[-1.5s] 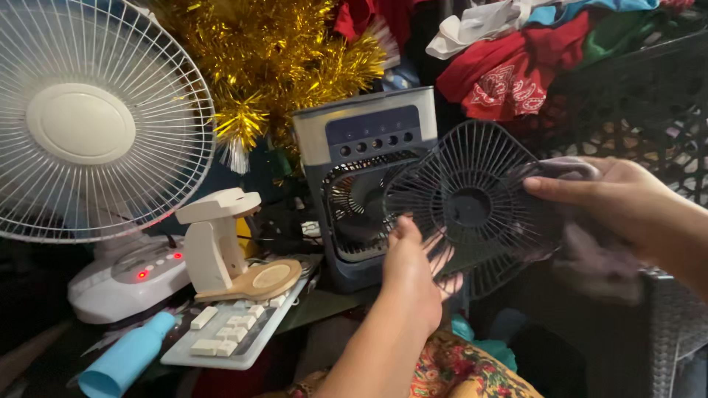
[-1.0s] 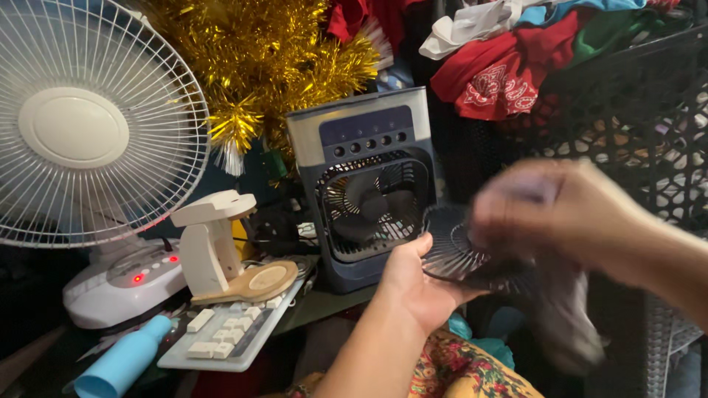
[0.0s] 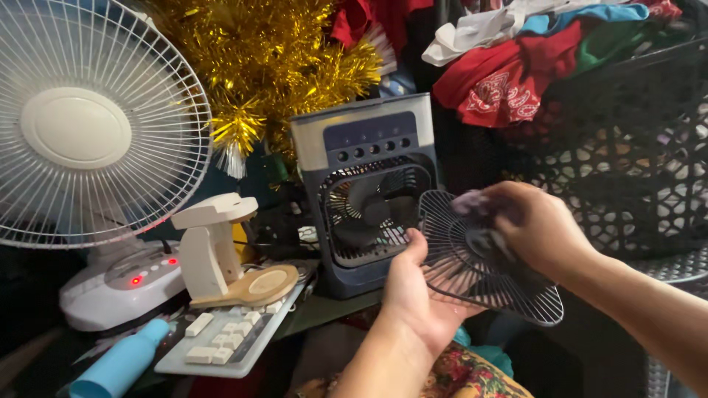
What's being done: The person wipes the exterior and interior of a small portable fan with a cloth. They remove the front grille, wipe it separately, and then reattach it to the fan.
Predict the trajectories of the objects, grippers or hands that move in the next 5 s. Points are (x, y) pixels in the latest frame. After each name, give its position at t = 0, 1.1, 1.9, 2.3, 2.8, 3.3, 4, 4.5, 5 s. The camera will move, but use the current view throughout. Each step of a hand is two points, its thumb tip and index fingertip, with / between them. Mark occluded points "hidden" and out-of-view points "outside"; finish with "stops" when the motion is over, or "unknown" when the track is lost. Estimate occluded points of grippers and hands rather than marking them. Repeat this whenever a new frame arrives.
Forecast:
black square fan grille: (485, 254) (450, 285) (477, 294) (495, 304) (496, 304) (502, 315) (480, 271) (472, 290) (467, 305)
light purple cloth: (492, 227) (463, 254) (496, 227) (531, 285) (515, 278) (499, 215) (531, 289) (537, 298) (526, 305)
left hand: (414, 230)/(471, 227) (386, 266)/(438, 244) (417, 262)/(482, 266) (431, 261)/(493, 259) (432, 257)/(492, 276) (459, 268)/(496, 282) (456, 216)/(499, 242) (435, 222)/(480, 252) (442, 238)/(501, 281)
right hand: (496, 215)/(485, 195) (484, 263)/(451, 229) (458, 129)/(450, 143) (452, 193)/(475, 207) (478, 193)/(471, 214) (482, 114)/(473, 128) (515, 192)/(499, 193) (516, 235)/(510, 215) (501, 203)/(502, 209)

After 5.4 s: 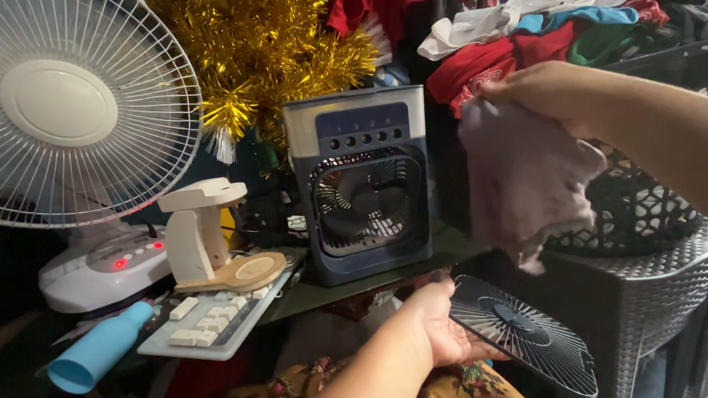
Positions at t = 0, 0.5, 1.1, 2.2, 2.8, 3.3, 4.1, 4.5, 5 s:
black square fan grille: (518, 327) (452, 291) (456, 293) (479, 292) (503, 253) (512, 279) (506, 280) (493, 285) (483, 303)
light purple cloth: (525, 177) (524, 255) (488, 274) (463, 273) (446, 247) (510, 221) (499, 215) (503, 229) (480, 239)
left hand: (452, 278)/(500, 302) (412, 258)/(467, 257) (403, 254)/(455, 253) (406, 242)/(467, 236) (413, 256)/(456, 252) (438, 230)/(469, 237) (425, 232)/(462, 238) (425, 234)/(451, 239) (427, 226)/(419, 244)
right hand: (489, 85)/(487, 102) (499, 178)/(477, 162) (484, 299)/(460, 253) (441, 280)/(425, 237) (437, 278)/(419, 246) (479, 199)/(473, 188) (470, 183)/(475, 186) (472, 199)/(472, 211) (451, 223)/(447, 212)

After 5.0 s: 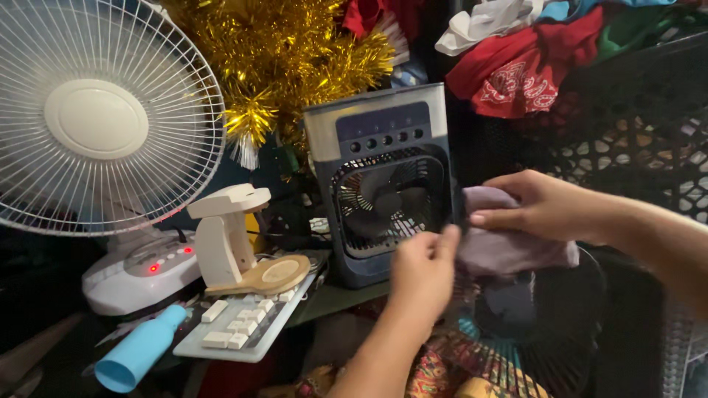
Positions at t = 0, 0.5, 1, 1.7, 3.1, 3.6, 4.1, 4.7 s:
black square fan grille: (514, 304) (436, 239) (394, 207) (241, 227) (243, 263) stops
light purple cloth: (509, 238) (505, 237) (488, 223) (449, 265) (397, 244) (410, 242) (433, 231) (425, 227)
left hand: (452, 225)/(444, 243) (366, 210)/(379, 231) (317, 180)/(331, 197) (214, 230)/(190, 224) (328, 189)/(289, 174) (358, 175)/(329, 177) (357, 170)/(312, 134) (347, 173)/(316, 153)
right hand: (478, 222)/(473, 210) (498, 195)/(490, 224) (498, 176)/(481, 197) (447, 217)/(437, 235) (390, 205)/(383, 225) (401, 205)/(394, 223) (412, 198)/(424, 181) (412, 209)/(429, 186)

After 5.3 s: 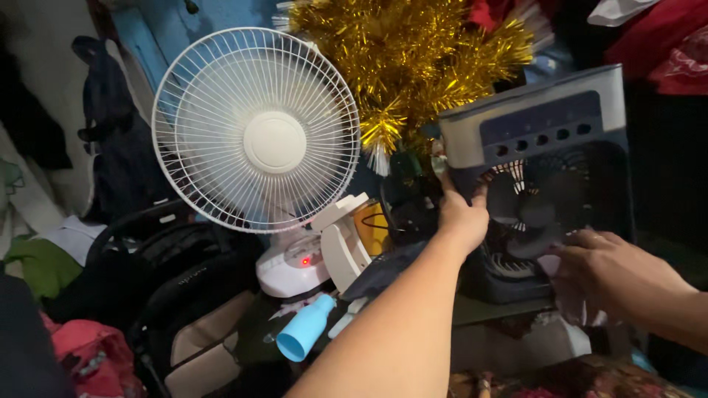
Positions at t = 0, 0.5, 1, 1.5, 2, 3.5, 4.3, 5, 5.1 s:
light purple cloth: (573, 282) (565, 287) (543, 279) (518, 287) (513, 281) (608, 223) (517, 283) (514, 273) (515, 281)
left hand: (482, 188)/(440, 168) (483, 189)/(445, 170) (487, 192)/(441, 172) (486, 197)/(444, 175) (483, 197)/(438, 171) (489, 199)/(438, 175) (496, 191)/(440, 173) (491, 172)/(445, 175) (491, 173)/(444, 176)
right hand: (564, 286)/(547, 260) (570, 313)/(543, 267) (512, 323)/(508, 285) (521, 314)/(502, 275) (512, 298)/(502, 273) (626, 291)/(582, 247) (509, 271)/(519, 271) (511, 275)/(500, 274) (504, 255)/(498, 262)

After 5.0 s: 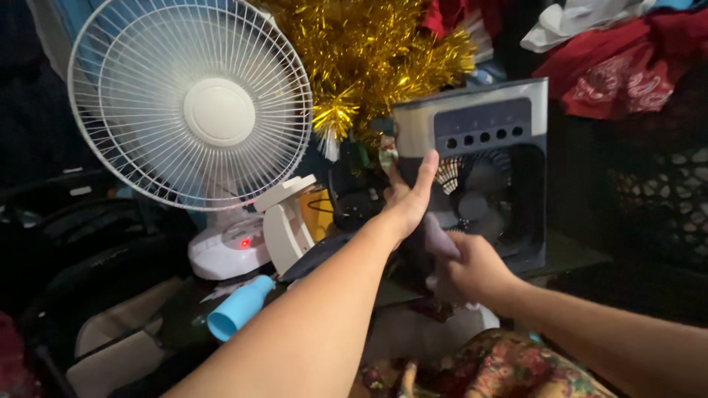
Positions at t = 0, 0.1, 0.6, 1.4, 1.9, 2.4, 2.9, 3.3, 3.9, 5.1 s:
light purple cloth: (442, 256) (442, 263) (448, 264) (461, 247) (466, 200) (481, 208) (506, 232) (471, 180) (481, 187) (457, 191)
right hand: (440, 258)/(430, 257) (436, 239)/(430, 246) (447, 261)/(438, 250) (482, 260)/(455, 238) (454, 211)/(483, 189) (477, 234)/(494, 196) (502, 243)/(534, 221) (444, 179)/(460, 166) (487, 190)/(488, 175) (444, 206)/(456, 174)

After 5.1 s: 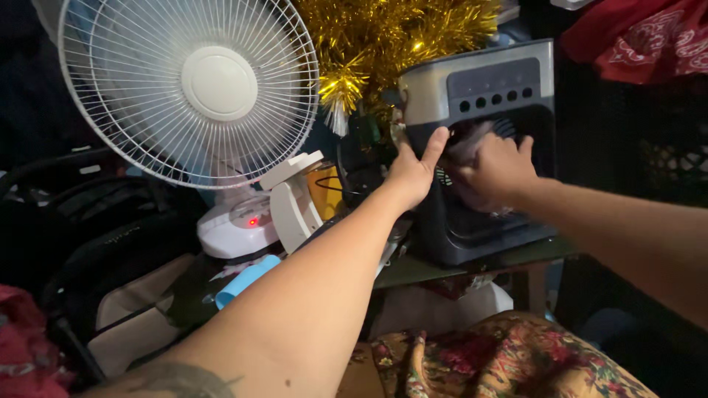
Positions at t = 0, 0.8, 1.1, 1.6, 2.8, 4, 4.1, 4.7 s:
light purple cloth: (470, 164) (496, 201) (509, 204) (526, 198) (535, 207) (469, 250) (493, 252) (508, 247)
small navy portable fan: (480, 151) (483, 154) (495, 152) (500, 155) (512, 152) stops
left hand: (445, 132)/(399, 128) (435, 135)/(408, 128) (436, 136)/(414, 127) (492, 222)/(464, 210) (491, 208)/(483, 214) (465, 147)/(458, 148) (462, 152)/(460, 154) (461, 157)/(457, 151)
right hand: (456, 179)/(470, 146) (484, 191)/(502, 163) (508, 199)/(533, 172) (518, 200)/(536, 189) (538, 219)/(556, 176) (468, 252)/(463, 232) (502, 261)/(492, 238) (519, 267)/(514, 231)

